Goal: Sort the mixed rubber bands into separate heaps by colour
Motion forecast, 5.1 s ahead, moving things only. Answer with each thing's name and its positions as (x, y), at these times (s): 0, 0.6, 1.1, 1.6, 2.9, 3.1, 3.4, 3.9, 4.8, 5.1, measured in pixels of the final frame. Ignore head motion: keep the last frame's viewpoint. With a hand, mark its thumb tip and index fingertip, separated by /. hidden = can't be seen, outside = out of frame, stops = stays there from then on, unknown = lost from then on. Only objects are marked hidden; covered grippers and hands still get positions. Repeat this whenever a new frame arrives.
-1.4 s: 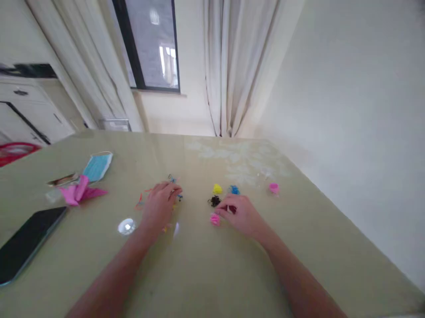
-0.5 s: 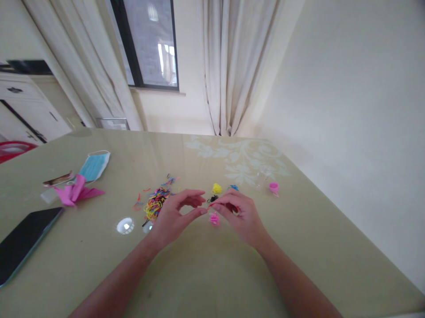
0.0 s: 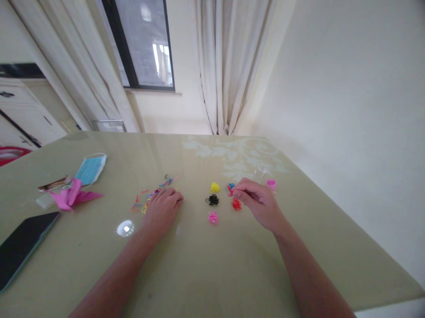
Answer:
red rubber band: (232, 192) (236, 199) hidden hidden hidden hidden hidden hidden hidden hidden
black rubber band: hidden (188, 195) (201, 205) (206, 212) hidden hidden hidden hidden hidden hidden
blue rubber band: hidden hidden hidden hidden hidden hidden (193, 192) (204, 200) (224, 193) (231, 191)
left hand: (180, 200)/(181, 203) (188, 192)/(190, 191) (199, 202)/(196, 202) (207, 212)/(202, 211) (179, 191)/(181, 194) (185, 189)/(186, 191) (192, 192)/(193, 188) (202, 199)/(204, 197) (175, 195)/(178, 195) (175, 195)/(177, 197)
right hand: (233, 191)/(229, 198) (240, 197)/(237, 202) (238, 196)/(235, 202) (211, 215)/(205, 209) (220, 196)/(216, 197) (220, 197)/(214, 197) (221, 196)/(215, 196) (209, 206)/(209, 200) (227, 194)/(223, 195) (235, 189)/(230, 195)

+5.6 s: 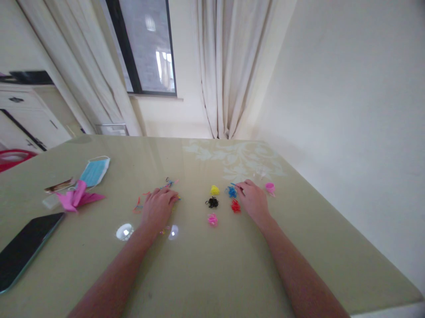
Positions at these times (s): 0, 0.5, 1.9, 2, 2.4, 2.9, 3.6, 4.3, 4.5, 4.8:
pink rubber band: hidden hidden (228, 200) (226, 203) (212, 213) (214, 215) hidden hidden hidden hidden
yellow rubber band: hidden hidden hidden hidden hidden hidden (207, 208) (216, 206) (225, 193) (220, 187)
left hand: (176, 196)/(178, 199) (177, 190)/(182, 192) (181, 202)/(184, 197) (182, 202)/(185, 202) (180, 199)/(183, 200) (180, 200)/(182, 204) (206, 206)/(205, 209) (177, 200)/(179, 203) (177, 197)/(179, 201) (178, 193)/(180, 196)
right hand: (237, 187)/(235, 189) (241, 188)/(237, 190) (229, 200)/(224, 203) (228, 201)/(223, 207) (215, 211)/(212, 215) (218, 213)/(213, 216) (210, 213)/(206, 212) (221, 201)/(216, 212) (227, 192)/(224, 199) (223, 186)/(221, 188)

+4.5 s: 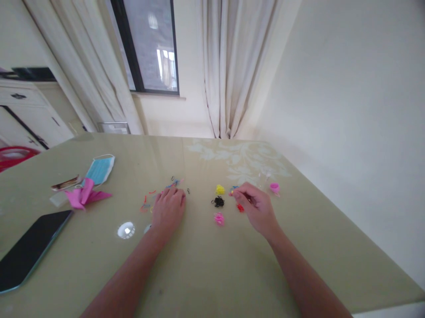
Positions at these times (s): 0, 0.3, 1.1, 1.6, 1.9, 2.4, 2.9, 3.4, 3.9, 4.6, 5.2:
yellow rubber band: (232, 193) (225, 186) hidden hidden hidden hidden hidden hidden hidden hidden hidden
blue rubber band: hidden hidden hidden (208, 202) (208, 201) (231, 198) (237, 185) hidden hidden hidden hidden
red rubber band: hidden hidden hidden hidden hidden hidden hidden (194, 191) (198, 194) (210, 205) (223, 197)
left hand: (182, 196)/(183, 200) (183, 192)/(185, 195) (189, 187)/(187, 185) (208, 203)/(207, 201) (209, 201)/(209, 200) (189, 199)/(188, 197) (186, 196)/(187, 199) (196, 191)/(193, 188) (198, 194)/(195, 192) (208, 207)/(209, 203) (185, 198)/(192, 196)
right hand: (235, 192)/(231, 198) (228, 186)/(226, 188) (227, 189)/(221, 188) (211, 204)/(209, 202) (213, 203)/(211, 206) (231, 193)/(228, 198) (240, 182)/(238, 186) (239, 184)/(236, 187) (240, 182)/(235, 184) (219, 207)/(215, 206) (225, 198)/(222, 202)

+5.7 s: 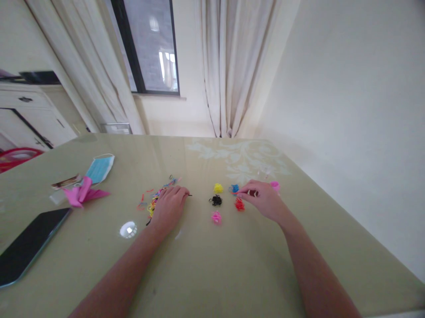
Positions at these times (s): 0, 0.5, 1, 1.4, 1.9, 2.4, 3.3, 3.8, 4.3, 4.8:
black rubber band: (190, 195) (198, 193) (210, 201) (220, 198) (226, 199) (225, 197) hidden hidden hidden hidden
red rubber band: hidden hidden hidden hidden hidden hidden (202, 194) (215, 199) (242, 201) (240, 199)
left hand: (186, 194)/(189, 197) (193, 192)/(196, 191) (206, 203)/(207, 203) (197, 193)/(199, 193) (180, 196)/(180, 199) (180, 191)/(181, 193) (201, 197)/(199, 197) (201, 195)/(205, 195) (177, 197)/(177, 199) (175, 193)/(177, 195)
right hand: (238, 194)/(237, 196) (243, 200)/(241, 202) (212, 207)/(211, 204) (220, 196)/(219, 201) (228, 192)/(228, 201) (229, 191)/(228, 200) (217, 194)/(215, 197) (217, 198)/(216, 203) (247, 195)/(242, 207) (241, 193)/(241, 198)

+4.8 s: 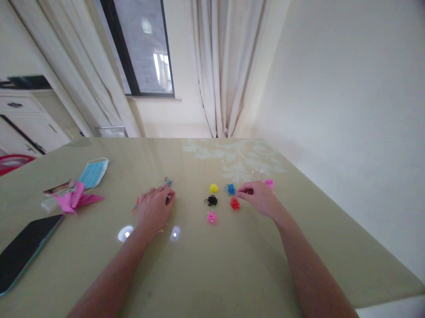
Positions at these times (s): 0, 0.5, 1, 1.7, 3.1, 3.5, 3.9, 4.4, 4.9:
yellow rubber band: hidden hidden (178, 192) hidden (216, 183) hidden hidden hidden hidden
left hand: (171, 195)/(173, 197) (172, 193)/(176, 194) (175, 192)/(178, 195) (192, 197)/(193, 197) (181, 196)/(183, 197) stops
right hand: (236, 192)/(237, 197) (237, 194)/(235, 199) (228, 190)/(228, 195) (209, 202)/(208, 200) (218, 181)/(217, 183) (222, 181)/(220, 185) (224, 188)/(219, 188) (214, 197)/(209, 198) (214, 199)/(208, 200)

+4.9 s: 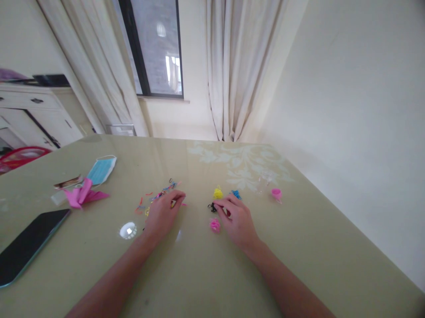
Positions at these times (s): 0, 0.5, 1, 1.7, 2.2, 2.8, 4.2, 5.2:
pink rubber band: (184, 206) (192, 198) (215, 210) (215, 216) hidden hidden hidden hidden
blue rubber band: hidden hidden hidden hidden hidden (213, 214) (235, 190) hidden
pink rubber band: hidden hidden hidden hidden hidden hidden (202, 204) (215, 206)
left hand: (182, 197)/(185, 198) (189, 196)/(192, 196) (195, 200)/(200, 199) (184, 202)/(185, 205) (190, 199)/(194, 199) (205, 214)/(207, 201) (201, 204)/(202, 202) (176, 199)/(175, 193)
right hand: (217, 205)/(211, 205) (213, 207)/(209, 203) (219, 209)/(217, 213) (220, 214)/(218, 219) (218, 221)/(216, 223) (219, 214)/(215, 214) (239, 191)/(233, 191) (219, 207)/(218, 209)

